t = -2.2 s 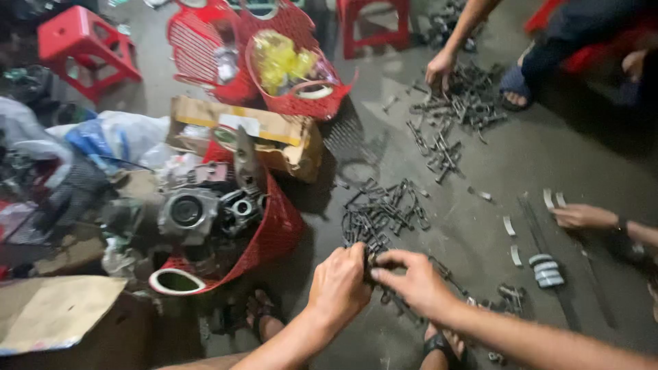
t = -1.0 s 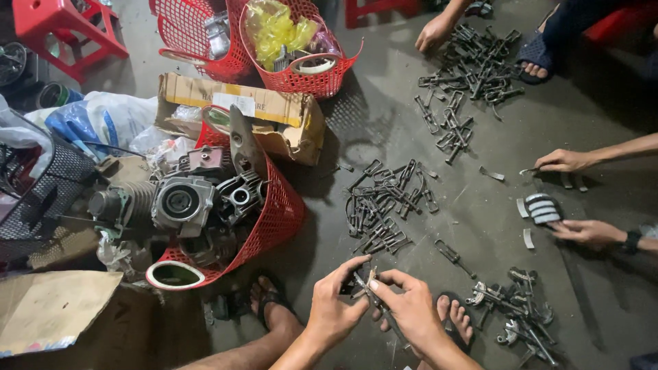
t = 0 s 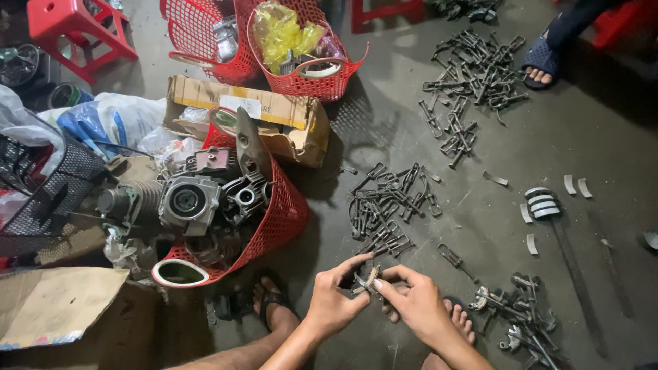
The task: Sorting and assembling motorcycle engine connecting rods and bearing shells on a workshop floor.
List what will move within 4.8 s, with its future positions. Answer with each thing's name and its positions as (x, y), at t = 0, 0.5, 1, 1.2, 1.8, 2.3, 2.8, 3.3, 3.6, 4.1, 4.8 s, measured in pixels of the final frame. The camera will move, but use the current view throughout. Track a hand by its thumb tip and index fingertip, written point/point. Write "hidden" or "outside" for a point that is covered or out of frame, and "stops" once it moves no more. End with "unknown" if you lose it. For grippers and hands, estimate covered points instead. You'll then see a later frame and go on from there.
metal screw clamp with curved shoe: (372, 288) (369, 280) (370, 275) (367, 272) (370, 275) (367, 271) (368, 269) (370, 270) (372, 271) (374, 273) (380, 295)
left hand: (366, 293)/(370, 256) (355, 280)/(356, 243) (354, 276)/(353, 238) (354, 274)/(353, 237) (354, 275)/(355, 238) (353, 274)/(354, 237) (357, 277)/(357, 238) (361, 278)/(357, 241) (363, 279)/(359, 242) (362, 281)/(361, 242) (366, 302)/(374, 263)
right hand: (379, 285)/(378, 281) (385, 300)/(386, 294) (384, 295)/(393, 279) (386, 289)/(389, 277) (380, 296)/(392, 277) (386, 288)/(391, 277) (391, 283)/(393, 279) (396, 279)/(397, 286) (397, 279)/(399, 299) (398, 281)/(397, 294) (384, 325)/(387, 324)

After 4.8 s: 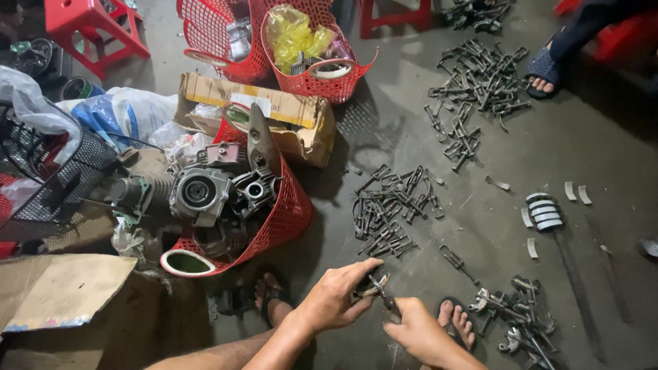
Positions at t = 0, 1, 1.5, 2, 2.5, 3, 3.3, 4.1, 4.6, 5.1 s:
metal screw clamp with curved shoe: (382, 294) (371, 290) (371, 288) (372, 290) (372, 289) (379, 298) (382, 299) (382, 297) (379, 287) (370, 277)
left hand: (369, 299)/(378, 260) (373, 294)/(363, 231) (362, 285)/(366, 247) (361, 296)/(378, 255) (366, 294)/(368, 263) (369, 297)/(377, 264) (373, 303)/(381, 267) (376, 303)/(380, 270) (370, 293)/(376, 260) (361, 279)/(363, 248)
right hand: (384, 326)/(388, 325) (389, 320)/(392, 304) (389, 305)/(386, 317) (388, 305)/(382, 322) (390, 310)/(399, 307) (383, 296)/(379, 289) (385, 293)/(383, 289) (385, 291)/(382, 289) (389, 291)/(386, 282) (389, 295)/(397, 296)

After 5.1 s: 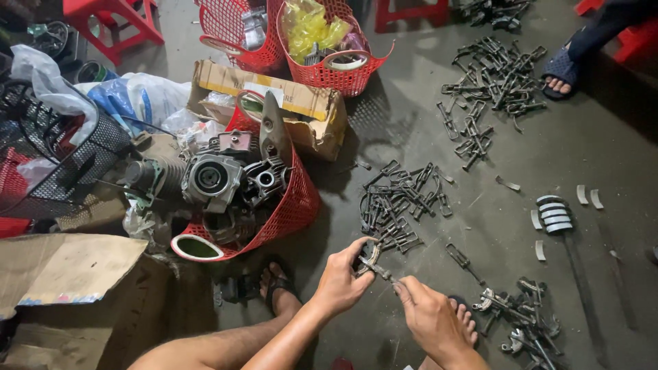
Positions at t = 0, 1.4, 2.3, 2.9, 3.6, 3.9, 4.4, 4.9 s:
metal screw clamp with curved shoe: (378, 269) (388, 290) (378, 280) (382, 271) (366, 255) (374, 260) (380, 281) (378, 277)
dark metal loop clamp with bolt: (463, 262) (463, 262) (463, 262) (463, 262) (430, 233) (423, 245) (416, 283) (417, 274)
left hand: (370, 271)/(373, 241) (374, 295)/(390, 254) (379, 296)/(382, 230) (374, 273)/(376, 244) (356, 257)/(359, 237) (365, 267)/(368, 242) (374, 291)/(383, 269) (375, 288)/(381, 266)
right hand: (397, 289)/(405, 290) (382, 325)/(391, 324) (398, 305)/(402, 293) (415, 242)/(405, 260) (423, 239)/(433, 233) (418, 250)/(421, 242) (404, 289)/(415, 273) (407, 273)/(416, 269)

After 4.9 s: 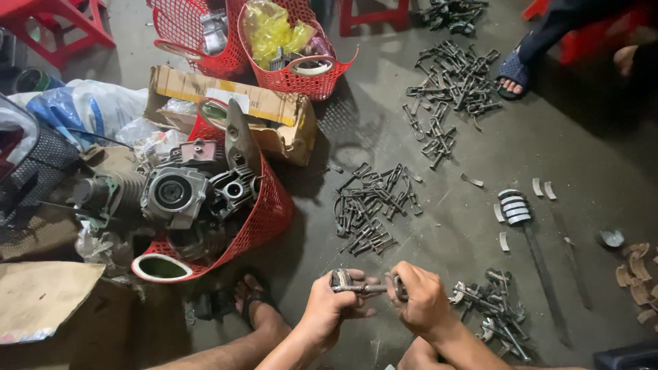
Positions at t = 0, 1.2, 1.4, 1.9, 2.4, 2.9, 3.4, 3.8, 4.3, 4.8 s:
metal screw clamp with curved shoe: (360, 288) (359, 267) (359, 267) (383, 265) (496, 302) hidden hidden hidden hidden hidden
dark metal loop clamp with bolt: (399, 288) (395, 280) (395, 302) (425, 307) (451, 254) (460, 234) (458, 225) stops
dark metal screw clamp: hidden hidden hidden hidden hidden (391, 193) (387, 198) (408, 234) (410, 231) (418, 217)
curved metal shoe with white face: hidden hidden hidden hidden hidden (523, 186) (523, 186) (523, 186) (527, 183) (466, 223)
left hand: (358, 299)/(362, 275) (348, 267)/(347, 239) (350, 272)/(353, 238) (337, 223)/(372, 232) (345, 264)/(339, 255) (397, 210)/(399, 204) (390, 203)/(392, 195) (409, 237)/(410, 230) (412, 234)/(412, 229) (418, 215)/(417, 213)
right hand: (388, 281)/(397, 278) (391, 262)/(397, 261) (381, 274)/(384, 270) (404, 280)/(418, 278) (502, 309)/(512, 305) (439, 266)/(450, 253) (514, 225)/(518, 223) (547, 200)/(542, 189) (543, 193)/(542, 189) (476, 242)/(480, 234)

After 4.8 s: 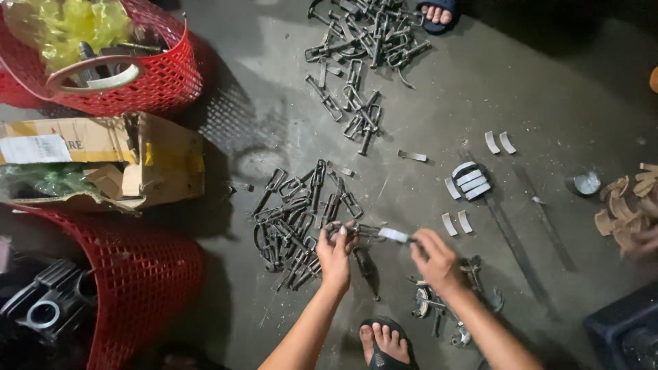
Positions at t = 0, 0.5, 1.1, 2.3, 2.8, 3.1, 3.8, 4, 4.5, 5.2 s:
dark metal screw clamp: (342, 230) (358, 233) (363, 232) (362, 234) (362, 233) (360, 233) (359, 232) (358, 232) (360, 233) (364, 235)
curved metal shoe with white face: (393, 235) (380, 237) (384, 236) (382, 238) stops
curved brown lining strip: (449, 224) (449, 224) (449, 224) (388, 242) (382, 237) (383, 235) (380, 235) (380, 236) (380, 239) hidden
curved dark metal strip: hidden hidden hidden hidden hidden (346, 187) (398, 200) (398, 215) (381, 236) (381, 236)
left hand: (340, 229)/(340, 225) (361, 235)/(358, 228) (366, 237)/(359, 228) (365, 238)/(358, 229) (364, 237)/(356, 227) (363, 238)/(357, 228) (363, 236)/(359, 226) (362, 236)/(355, 226) (363, 236)/(358, 226) (364, 240)/(362, 224)
right hand: (415, 244)/(418, 233) (397, 246)/(398, 238) (447, 239)/(460, 233) (399, 243)/(393, 250) (392, 237)/(391, 246) (359, 198)/(349, 186) (396, 212)/(399, 198) (401, 224)/(404, 212) (390, 251)/(389, 237) (380, 244)/(383, 227)

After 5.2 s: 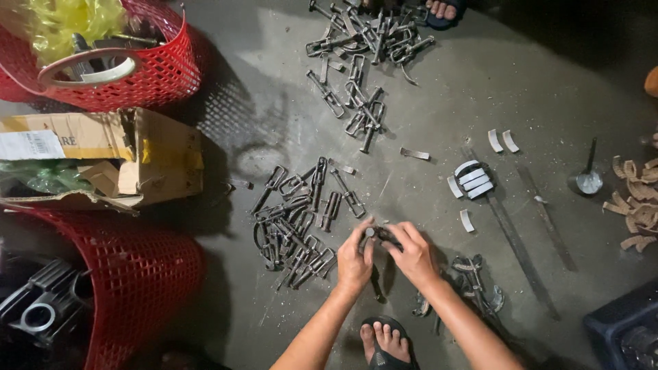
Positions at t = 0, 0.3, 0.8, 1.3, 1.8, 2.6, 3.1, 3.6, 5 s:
dark metal screw clamp: (371, 233) (373, 235) (385, 240) (388, 252) (339, 334) outside outside outside outside
curved metal shoe with white face: (387, 236) (383, 234) (376, 231) (375, 241) (327, 317) outside outside outside outside
curved brown lining strip: hidden hidden hidden hidden (334, 316) outside outside outside outside
curved dark metal strip: (388, 234) hidden hidden hidden hidden outside outside outside outside
left hand: (371, 238)/(369, 222) (372, 246)/(373, 215) (384, 242)/(354, 220) (380, 249)/(369, 229) (327, 350)/(314, 312) outside outside outside outside
right hand: (387, 242)/(390, 225) (381, 238)/(377, 225) (396, 250)/(398, 238) (403, 264)/(408, 256) (337, 330)/(342, 323) outside outside outside outside

